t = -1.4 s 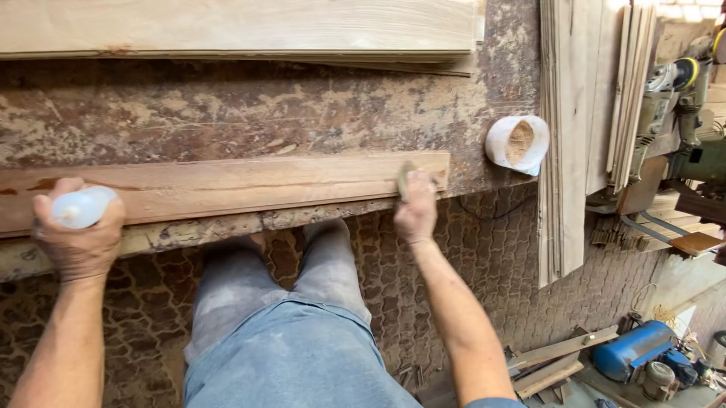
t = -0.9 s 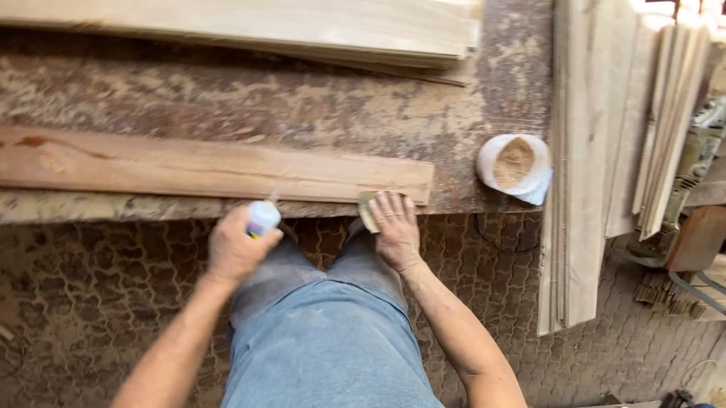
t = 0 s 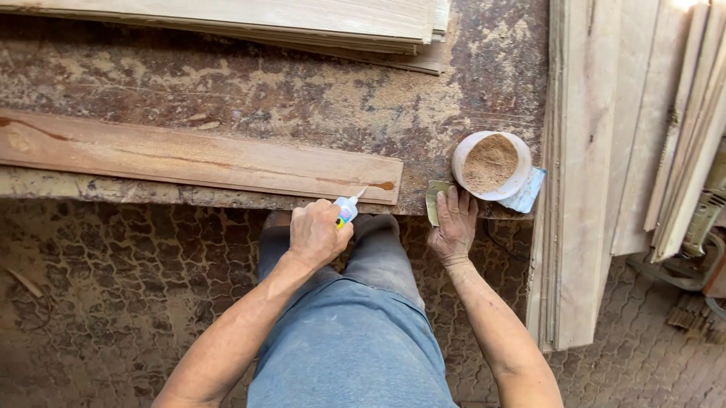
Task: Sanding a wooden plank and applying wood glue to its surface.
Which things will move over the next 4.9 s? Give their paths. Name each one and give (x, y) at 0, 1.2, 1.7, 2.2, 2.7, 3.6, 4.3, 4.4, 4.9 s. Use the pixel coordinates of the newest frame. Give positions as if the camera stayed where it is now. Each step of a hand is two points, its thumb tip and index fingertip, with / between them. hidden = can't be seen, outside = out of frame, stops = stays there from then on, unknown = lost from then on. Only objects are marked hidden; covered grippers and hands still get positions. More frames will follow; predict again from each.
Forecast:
small white glue bottle with nozzle: (345, 211) (206, 201) (127, 189) (45, 179) outside outside outside outside outside
olive-green piece of sandpaper: (439, 202) (384, 199) (310, 169) (288, 167) (156, 166) outside (147, 112) (115, 84) (119, 70)
left hand: (347, 224)/(335, 220) (207, 212)/(200, 210) (123, 199)/(117, 198) (34, 189)/(27, 187) outside outside outside outside outside
right hand: (441, 222)/(439, 192) (388, 210)/(371, 187) (292, 189)/(282, 158) (268, 189)/(255, 155) (130, 186)/(111, 151) outside (114, 138)/(81, 100) (57, 119)/(46, 73) (349, 171)/(356, 179)

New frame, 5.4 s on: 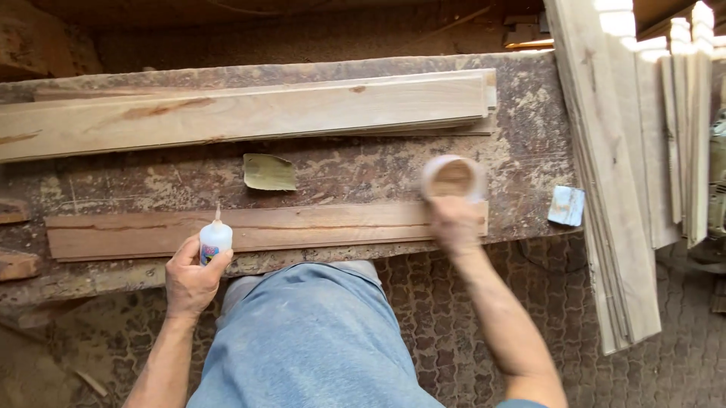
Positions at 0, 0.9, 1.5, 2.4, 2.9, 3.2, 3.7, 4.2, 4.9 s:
small white glue bottle with nozzle: (216, 241) (119, 299) outside outside stops
olive-green piece of sandpaper: (269, 172) (269, 172) (269, 172) (89, 236) (102, 235) (98, 236) (96, 235) (115, 237) (112, 235)
long reddish-brown wooden plank: (270, 229) (270, 229) (270, 229) (270, 229) (270, 229) (270, 229) (256, 226) (240, 222) (225, 225)
white plastic tub of sawdust: (451, 181) (382, 179) stops
left hand: (229, 251)/(218, 233) (127, 307)/(126, 297) outside outside outside (65, 285)/(60, 291) (84, 273)/(81, 278) (80, 267)/(77, 273) (95, 281)/(96, 289)
right hand: (439, 197)/(438, 209) (381, 177)/(387, 179) (114, 243)/(106, 218) (97, 253)/(67, 236) (111, 252)/(85, 236) (109, 254)/(83, 236) (104, 255)/(83, 240) (122, 254)/(101, 238) (125, 247)/(98, 232)

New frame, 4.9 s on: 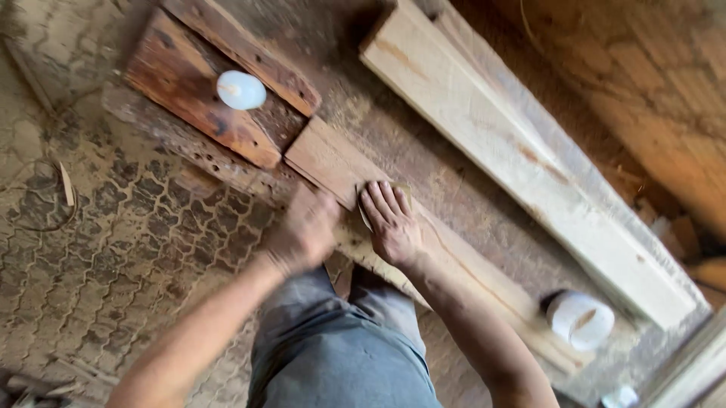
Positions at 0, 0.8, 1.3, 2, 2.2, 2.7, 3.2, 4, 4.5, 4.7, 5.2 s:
small white glue bottle with nozzle: (240, 90) (240, 90) (240, 90) (240, 90) (240, 90) (240, 90) (244, 87) (398, 238) (386, 230) (367, 220) (330, 191)
olive-green piece of sandpaper: (379, 203) (339, 167) (313, 134) (390, 201) (358, 193) (464, 270) (458, 271) stops
long reddish-brown wooden plank: (442, 252) (438, 225) (417, 214) (447, 245) (447, 256) stops
left hand: (328, 227)/(321, 234) (416, 271)/(428, 243) (407, 267)/(411, 253) (403, 293)/(404, 273) (408, 299)/(430, 265) (326, 200)/(310, 183) (258, 97)/(242, 70) (397, 251)/(391, 237) (384, 243)/(381, 228) (367, 231)/(359, 220) (335, 204)/(329, 191)
right hand: (373, 218)/(364, 185) (329, 181)/(315, 151) (310, 160)/(301, 124) (390, 228)/(377, 189) (358, 219)/(351, 181) (444, 280)/(462, 259) (431, 275)/(464, 259) stops

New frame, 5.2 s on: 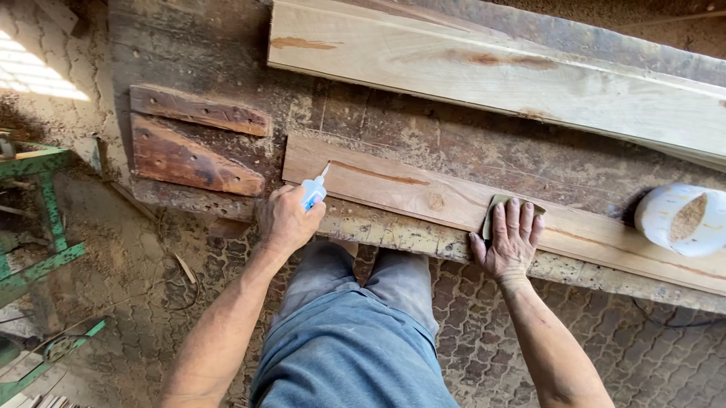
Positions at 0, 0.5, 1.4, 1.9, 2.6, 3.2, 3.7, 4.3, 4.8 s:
small white glue bottle with nozzle: (312, 193) (279, 177) (372, 209) (553, 246) (532, 312) (462, 320) (373, 247) (314, 219) (312, 217)
olive-green piece of sandpaper: (510, 216) (515, 214) (483, 217) (549, 258) outside stops
long reddish-brown wooden plank: (493, 215) (493, 215) (493, 215) (493, 215) (525, 222) (506, 223) (499, 222) (492, 217) (491, 217)
left hand: (321, 202)/(314, 193) (287, 187)/(275, 187) (383, 223)/(362, 217) (564, 264)/(556, 235) (545, 328)/(530, 298) (480, 335)/(460, 307) (378, 254)/(372, 247) (322, 225)/(318, 220) (319, 225)/(313, 224)
right hand: (473, 235)/(501, 205) (475, 234)/(504, 203) (466, 237)/(493, 204) (606, 290)/(578, 261) (591, 268)/(612, 230) (574, 279)/(573, 263) (529, 271)/(550, 222) (529, 267)/(545, 220) (527, 269)/(542, 220)

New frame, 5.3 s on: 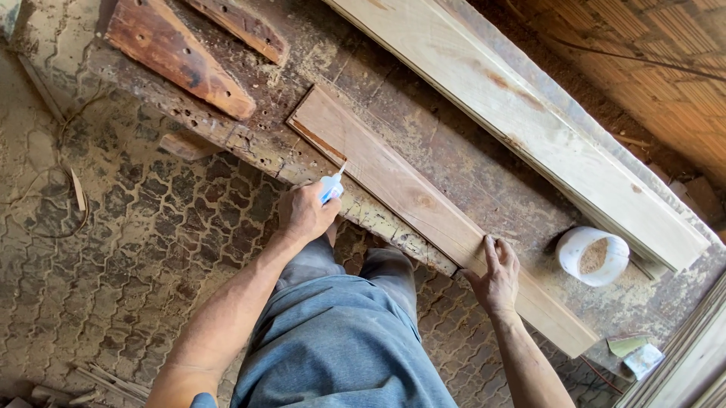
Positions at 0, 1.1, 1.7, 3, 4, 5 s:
small white glue bottle with nozzle: (330, 188) (387, 232) (401, 227) (402, 219) (404, 255) (428, 263)
long reddish-brown wooden plank: (445, 223) (445, 227) (443, 226) (443, 225) (466, 241) (449, 233)
left hand: (335, 196)/(326, 201) (388, 243)/(377, 236) (403, 239)/(395, 229) (405, 230)/(401, 219) (414, 264)/(400, 262) (437, 274)/(424, 271)
right hand: (462, 274)/(490, 236) (463, 273)/(491, 239) (464, 274)/(493, 239) (462, 273)/(493, 239) (540, 327)/(564, 322) (568, 345)/(569, 351)

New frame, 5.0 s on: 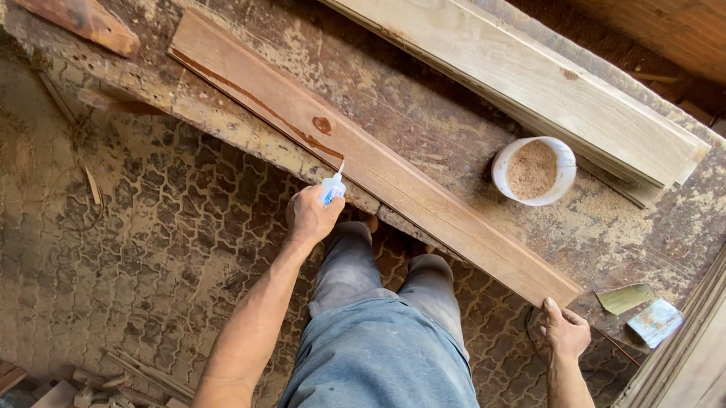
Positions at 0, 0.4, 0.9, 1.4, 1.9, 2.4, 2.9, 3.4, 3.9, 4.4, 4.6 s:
small white glue bottle with nozzle: (331, 189) (360, 203) (368, 205) (400, 229) (390, 220) (412, 237) (442, 258) (472, 272) (507, 290) (537, 304) (549, 311)
long reddish-brown wooden plank: (377, 168) (380, 171) (383, 171) (384, 174) (387, 174) (387, 176) (388, 175) (397, 179) (409, 185) (433, 198) (437, 200)
left hand: (340, 199)/(330, 200) (369, 211)/(359, 215) (375, 213)/(368, 222) (409, 236)/(397, 244) (398, 227)/(392, 236) (419, 245)/(409, 252) (451, 267)/(437, 272) (478, 283)/(461, 288) (513, 301)/(495, 298) (540, 317)/(522, 311) (552, 323)/(532, 314)
right hand: (549, 301)/(554, 311) (555, 303)/(560, 312) (559, 305)/(561, 313) (559, 305)/(560, 314) (558, 305)/(560, 314) (560, 305)/(562, 313) (559, 305)/(560, 312) (562, 305)/(562, 312) (565, 306)/(563, 312) stops

